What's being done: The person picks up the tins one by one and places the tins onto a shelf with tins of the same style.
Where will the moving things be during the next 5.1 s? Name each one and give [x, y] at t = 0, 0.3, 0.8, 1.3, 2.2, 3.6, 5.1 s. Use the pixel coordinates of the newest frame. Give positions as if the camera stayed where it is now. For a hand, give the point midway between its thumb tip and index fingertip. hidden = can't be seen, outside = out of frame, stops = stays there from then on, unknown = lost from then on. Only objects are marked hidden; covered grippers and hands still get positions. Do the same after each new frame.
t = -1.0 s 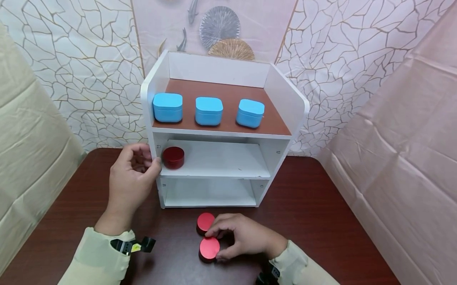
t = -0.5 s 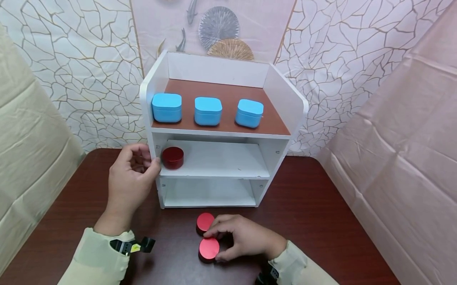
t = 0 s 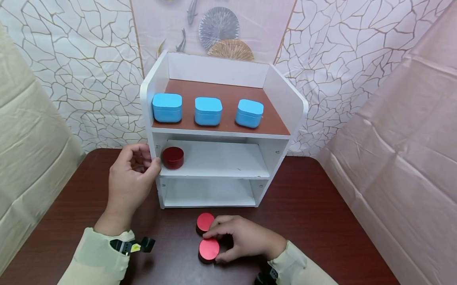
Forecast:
round red tin: [209, 250] [209, 251] [209, 253] [211, 254] [214, 248] [221, 216] [214, 163]
right hand: [214, 248] [215, 249] [214, 251] [216, 253] [218, 247] [225, 215] [219, 161]

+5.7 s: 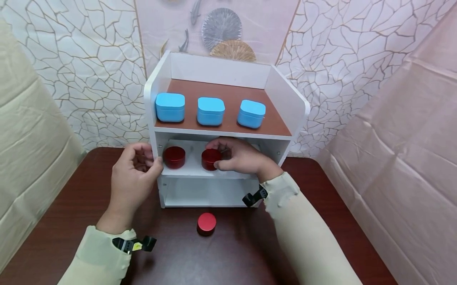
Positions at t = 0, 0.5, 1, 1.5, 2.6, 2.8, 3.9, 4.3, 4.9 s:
right hand: [216, 157] [215, 158] [216, 155] [227, 155] [232, 185] [231, 189] [218, 210] [216, 211] [212, 220]

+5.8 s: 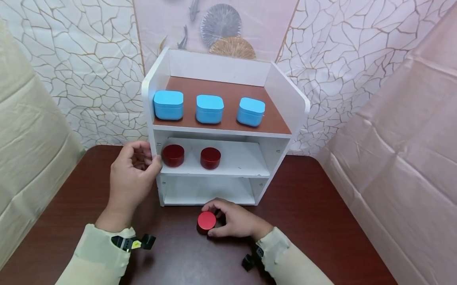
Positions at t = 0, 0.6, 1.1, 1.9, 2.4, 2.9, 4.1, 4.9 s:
round red tin: [206, 222] [208, 220] [208, 219] [213, 212] [226, 196] [236, 176] [239, 159] [239, 160]
right hand: [210, 221] [211, 219] [211, 217] [216, 211] [229, 195] [239, 174] [242, 158] [242, 158]

